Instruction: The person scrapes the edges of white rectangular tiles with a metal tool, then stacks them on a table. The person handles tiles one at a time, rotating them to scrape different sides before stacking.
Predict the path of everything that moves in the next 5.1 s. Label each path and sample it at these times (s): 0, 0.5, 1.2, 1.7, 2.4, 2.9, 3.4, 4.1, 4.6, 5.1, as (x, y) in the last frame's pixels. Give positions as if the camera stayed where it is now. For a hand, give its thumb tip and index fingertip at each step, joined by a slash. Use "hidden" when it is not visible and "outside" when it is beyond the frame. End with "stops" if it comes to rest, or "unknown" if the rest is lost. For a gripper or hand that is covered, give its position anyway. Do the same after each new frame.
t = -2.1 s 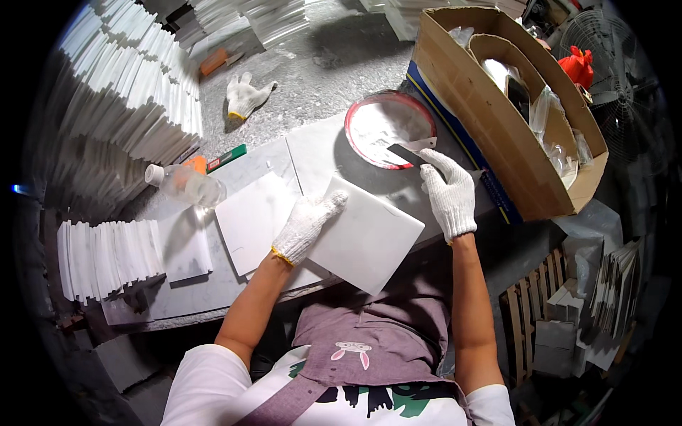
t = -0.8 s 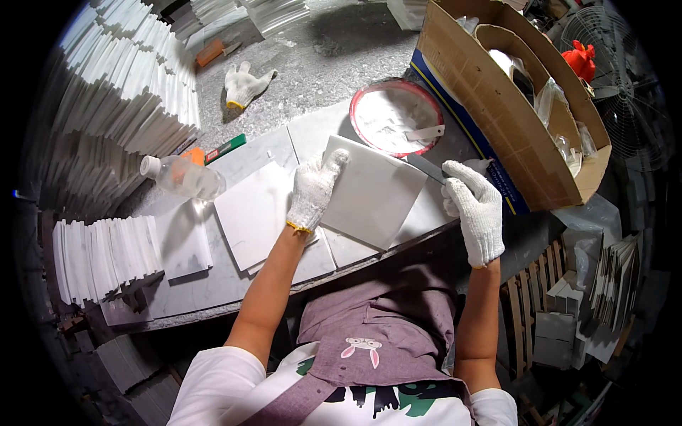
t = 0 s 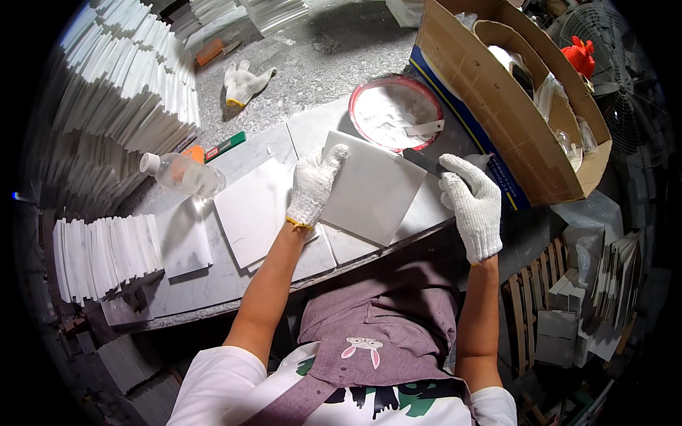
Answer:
flat metal scraper blade: (424, 162) (424, 162) (427, 160) (421, 162) (418, 127) (407, 129) stops
small white squeeze bottle: (476, 163) (476, 163) (476, 163) (476, 163) hidden hidden (475, 166) (463, 201) (437, 195) (437, 195)
left hand: (343, 149)/(341, 161) (343, 148)/(342, 161) (345, 149)/(344, 158) (345, 149)/(345, 157) (348, 148)/(346, 157) (349, 148)/(348, 157) (351, 148)/(351, 158) (354, 150)/(352, 157) stops
right hand: (448, 178)/(445, 161) (447, 178)/(445, 162) (448, 177)/(447, 161) (442, 178)/(440, 162) (438, 136)/(436, 123) (423, 139)/(426, 123) (474, 172)/(490, 161) (469, 206)/(477, 176) (446, 192)/(443, 168) (444, 188)/(440, 169)

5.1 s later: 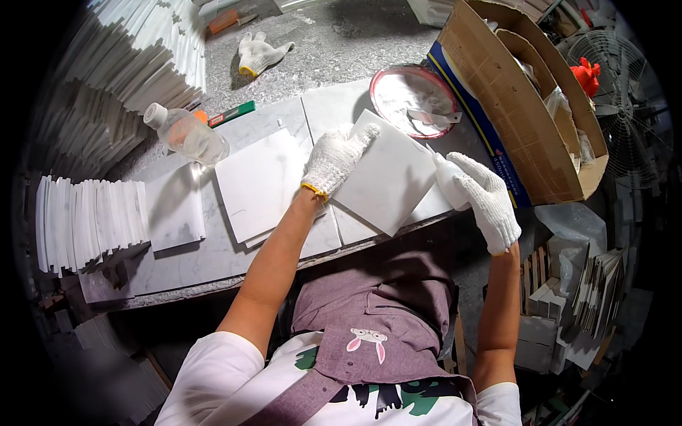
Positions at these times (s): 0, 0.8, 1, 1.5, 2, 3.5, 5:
white square tile: (385, 173) (384, 173) (383, 172) (384, 172) (387, 172) (387, 173) (349, 125)
small white squeeze bottle: (451, 182) (449, 180) (449, 180) (449, 180) (488, 169) (479, 157) (479, 157)
left hand: (373, 130)/(361, 143) (372, 131)/(361, 144) (372, 130)/(361, 143) (371, 133)/(361, 140) (370, 132)/(361, 143) (367, 130)/(362, 137) (318, 142)/(310, 130)
right hand: (457, 176)/(452, 159) (455, 173)/(448, 159) (455, 172)/(448, 160) (457, 170)/(450, 159) (487, 173)/(487, 158) (406, 194)/(405, 179) (429, 124)/(429, 114)

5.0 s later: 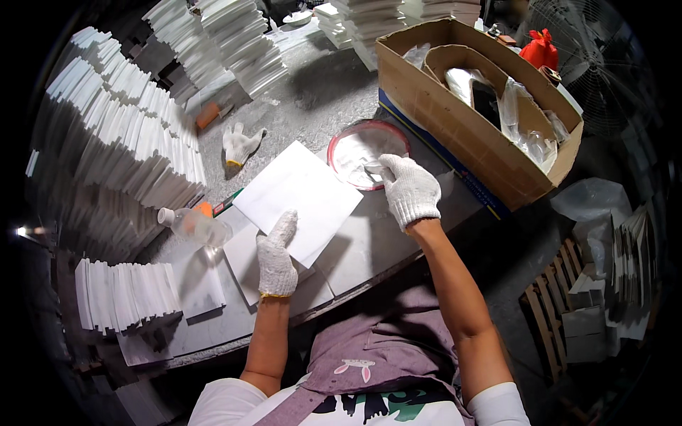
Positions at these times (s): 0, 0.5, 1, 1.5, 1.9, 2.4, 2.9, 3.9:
white square tile: (298, 202) (305, 198) (303, 182) (271, 232) (266, 263) (270, 260) (270, 261) (269, 265)
flat metal scraper blade: (377, 167) (384, 174) (398, 164) (430, 206) (387, 234) (371, 248) (365, 254) (393, 244)
left hand: (290, 216)/(285, 207) (297, 207)/(294, 197) (320, 194)/(314, 186) (261, 241)/(265, 230) (258, 264)/(263, 255) (263, 261)/(267, 252) (252, 274)/(245, 273) (333, 304)/(333, 303)
right hand: (386, 172)/(386, 162) (401, 175)/(402, 167) (420, 180)/(421, 170) (427, 231)/(425, 212) (382, 261)/(377, 251) (371, 274)/(366, 265) (369, 279)/(361, 271) (393, 270)/(387, 261)

